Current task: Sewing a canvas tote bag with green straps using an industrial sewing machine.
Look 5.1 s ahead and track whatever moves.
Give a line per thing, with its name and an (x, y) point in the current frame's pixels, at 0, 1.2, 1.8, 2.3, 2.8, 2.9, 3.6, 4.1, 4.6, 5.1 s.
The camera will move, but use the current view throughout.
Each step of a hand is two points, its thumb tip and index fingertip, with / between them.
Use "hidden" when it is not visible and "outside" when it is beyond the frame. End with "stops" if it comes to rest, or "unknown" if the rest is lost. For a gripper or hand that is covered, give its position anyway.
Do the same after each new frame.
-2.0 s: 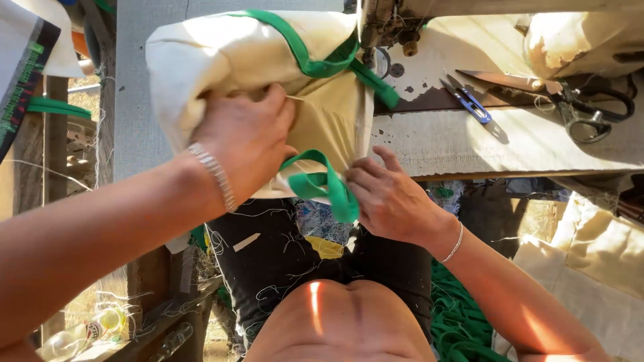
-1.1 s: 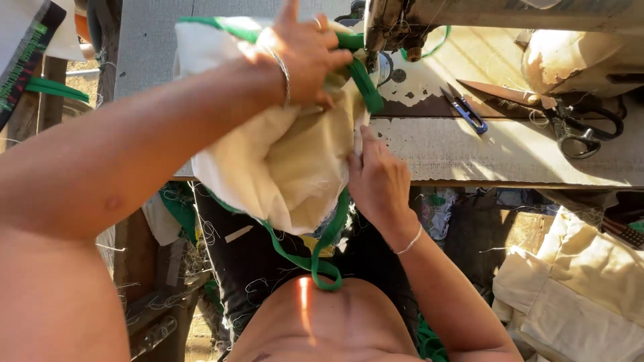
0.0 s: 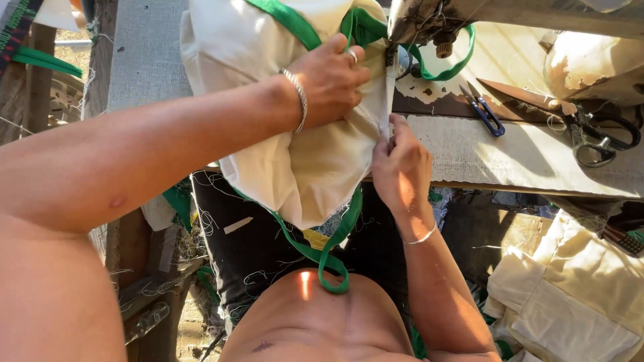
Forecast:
canvas tote bag with green straps: (287, 116) (282, 111) (294, 92) (288, 97) (295, 94) (297, 91) (297, 66) (293, 70) (302, 34) (291, 25)
left hand: (341, 119)/(343, 100) (344, 159)/(341, 149) (373, 134)/(393, 111) (353, 155)/(371, 134) (368, 157)/(377, 126) (371, 156)/(378, 126) (374, 135)/(379, 103) (373, 141)/(379, 104) (378, 105)/(384, 71) (373, 85)/(371, 45)
right hand: (384, 140)/(391, 116) (355, 109)/(359, 108) (377, 163)/(369, 160) (367, 169)/(355, 156) (381, 173)/(365, 157) (385, 172)/(366, 155) (389, 141)/(379, 130) (385, 140)/(376, 131) (382, 107)/(375, 95) (386, 101)/(381, 94)

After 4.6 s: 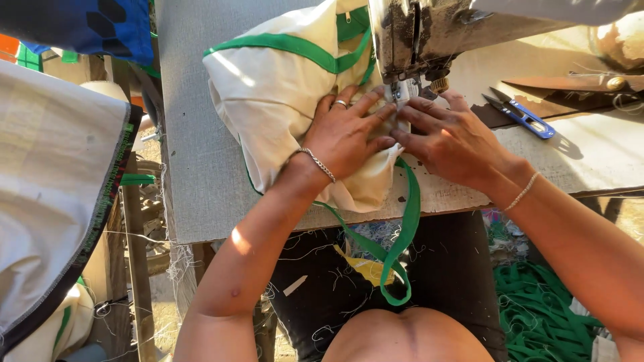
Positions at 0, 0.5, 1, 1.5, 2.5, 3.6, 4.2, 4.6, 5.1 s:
canvas tote bag with green straps: (307, 101) (296, 96) (277, 105) (290, 185) (293, 174) (303, 182) (317, 197) (307, 197) (313, 184)
left hand: (397, 142)/(397, 104) (387, 123)/(376, 85) (293, 166)/(219, 175) (336, 305)/(334, 312) (356, 172)/(345, 122) (421, 144)/(400, 131) (317, 156)/(320, 134) (285, 141)/(282, 139) (367, 100)/(360, 105)
right hand: (401, 144)/(390, 135) (404, 137)/(397, 131) (394, 140)/(403, 140) (433, 207)/(433, 173) (376, 256)/(371, 246) (392, 266)/(383, 269) (409, 261)/(395, 261) (410, 262)/(397, 263) (409, 268)/(399, 267)

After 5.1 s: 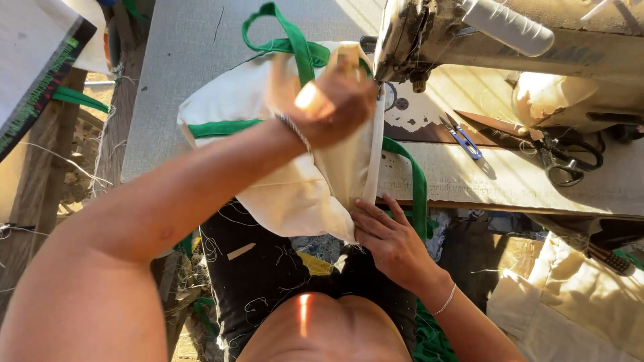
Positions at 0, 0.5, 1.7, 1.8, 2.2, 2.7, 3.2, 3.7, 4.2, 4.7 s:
canvas tote bag with green straps: (290, 143) (285, 139) (297, 128) (297, 121) (301, 125) (303, 117) (303, 125) (306, 117) (356, 173) (325, 157)
left hand: (353, 87)/(347, 88) (351, 171)/(373, 137) (349, 157)/(373, 131) (351, 157)/(374, 130) (355, 155)/(377, 131) (350, 150)/(370, 125) (266, 137)/(265, 144) (241, 108)/(254, 98) (410, 255)/(429, 251) (307, 160)/(327, 157)
right hand: (360, 232)/(351, 230) (533, 146)/(527, 138) (376, 206)/(361, 195) (378, 204)/(362, 194) (380, 206)/(363, 192) (382, 198)/(365, 185) (361, 221)/(350, 199) (325, 235)/(338, 194) (358, 281)/(361, 266) (367, 254)/(357, 210)

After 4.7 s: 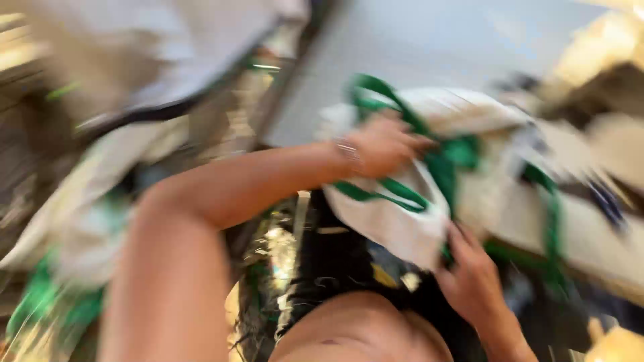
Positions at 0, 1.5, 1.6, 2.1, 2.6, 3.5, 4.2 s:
canvas tote bag with green straps: (428, 166) (395, 151) (395, 150) (391, 152) (394, 154) (398, 153) (399, 154)
left hand: (408, 165)/(428, 167) (470, 179)/(482, 132) (465, 191)/(478, 157) (467, 212)/(465, 205) (450, 239)/(482, 196) (443, 251)/(454, 238) (451, 246)/(452, 234)
right hand: (445, 273)/(448, 226) (453, 239)/(452, 238) (443, 242)/(453, 241) (437, 241)/(437, 242) (436, 258)/(435, 259) (436, 257)/(431, 261) (431, 258)/(433, 259)

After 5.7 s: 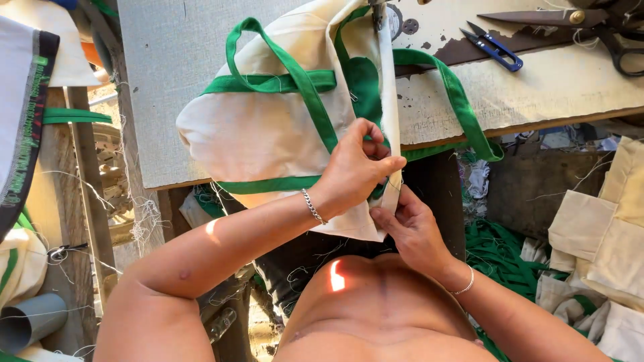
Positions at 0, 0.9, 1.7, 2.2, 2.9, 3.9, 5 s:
canvas tote bag with green straps: (297, 121) (297, 121) (294, 128) (291, 130) stops
left hand: (404, 160)/(381, 143) (378, 115)/(390, 74) (384, 131)/(386, 75) (379, 108)/(378, 77) (381, 102)/(386, 57) (378, 107)/(380, 65) (376, 116)/(379, 69)
right hand: (371, 210)/(377, 205) (387, 214)/(393, 222) (422, 55)/(426, 41) (381, 193)/(393, 170) (391, 206)/(388, 189) (394, 217)/(402, 240) (393, 226)/(406, 251)

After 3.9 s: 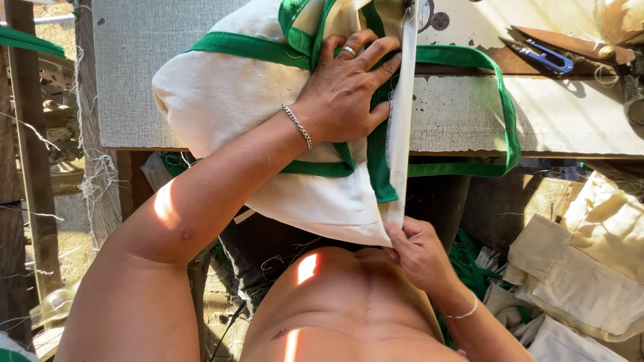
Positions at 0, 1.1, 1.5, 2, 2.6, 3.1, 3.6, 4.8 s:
canvas tote bag with green straps: (292, 113) (294, 113) (296, 107) stops
left hand: (394, 103)/(406, 55) (389, 111)/(404, 60) (397, 101)/(403, 67) (402, 138)/(386, 143) (369, 191)/(397, 174) (388, 121)/(394, 88) (386, 97)/(348, 81) (385, 103)/(390, 71)

